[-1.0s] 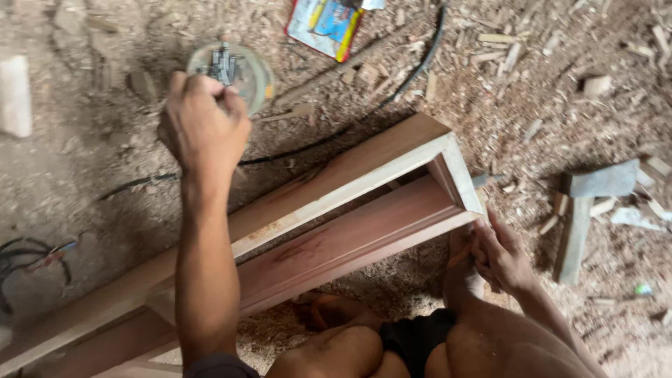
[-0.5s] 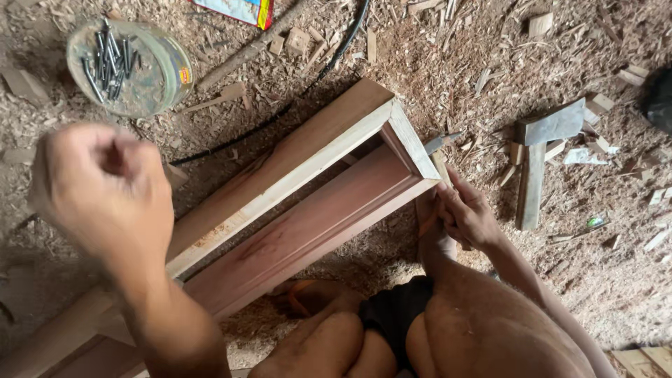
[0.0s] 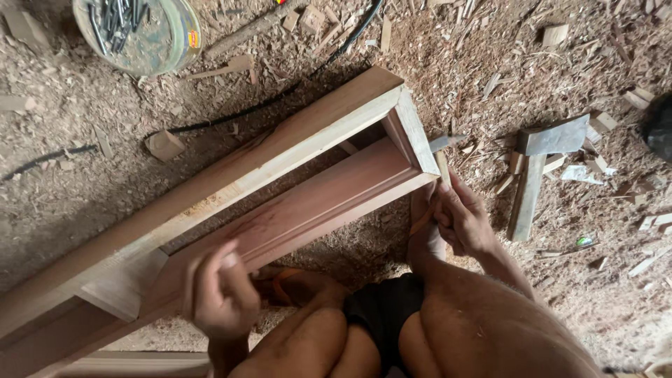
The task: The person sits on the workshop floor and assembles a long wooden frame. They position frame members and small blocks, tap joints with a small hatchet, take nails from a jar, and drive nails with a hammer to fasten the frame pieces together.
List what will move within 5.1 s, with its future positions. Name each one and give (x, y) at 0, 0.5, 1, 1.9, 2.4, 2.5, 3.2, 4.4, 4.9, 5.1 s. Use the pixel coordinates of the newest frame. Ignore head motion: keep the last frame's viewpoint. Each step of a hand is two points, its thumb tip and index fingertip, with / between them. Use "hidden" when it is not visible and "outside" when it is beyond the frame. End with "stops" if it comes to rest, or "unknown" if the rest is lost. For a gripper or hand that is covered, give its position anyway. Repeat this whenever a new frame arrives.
long wooden frame: (231, 220) (195, 198) (204, 198) (172, 210) (173, 226) (183, 249) (210, 232) (274, 234) (330, 210) (338, 210)
small wooden-handled hammer: (442, 165) (485, 145) (508, 184) (451, 54) (466, 62) (497, 95) (469, 105) (513, 165) (515, 131) (547, 107)
left hand: (225, 257)/(228, 249) (100, 275)/(112, 267) (99, 184)/(107, 183) (33, 241)/(32, 246) (90, 243)/(23, 251) (109, 257)/(44, 260) (151, 228)/(129, 212) (460, 47)/(445, 47) (438, 61)/(417, 61) (446, 65)/(426, 60)
right hand: (446, 188)/(434, 173) (472, 171)/(458, 168) (486, 205)/(473, 201) (389, 111)/(418, 88) (402, 123)/(436, 112) (412, 166)/(447, 152) (431, 124)/(457, 111) (498, 182)/(494, 188) (504, 168)/(493, 153) (537, 151)/(534, 118)

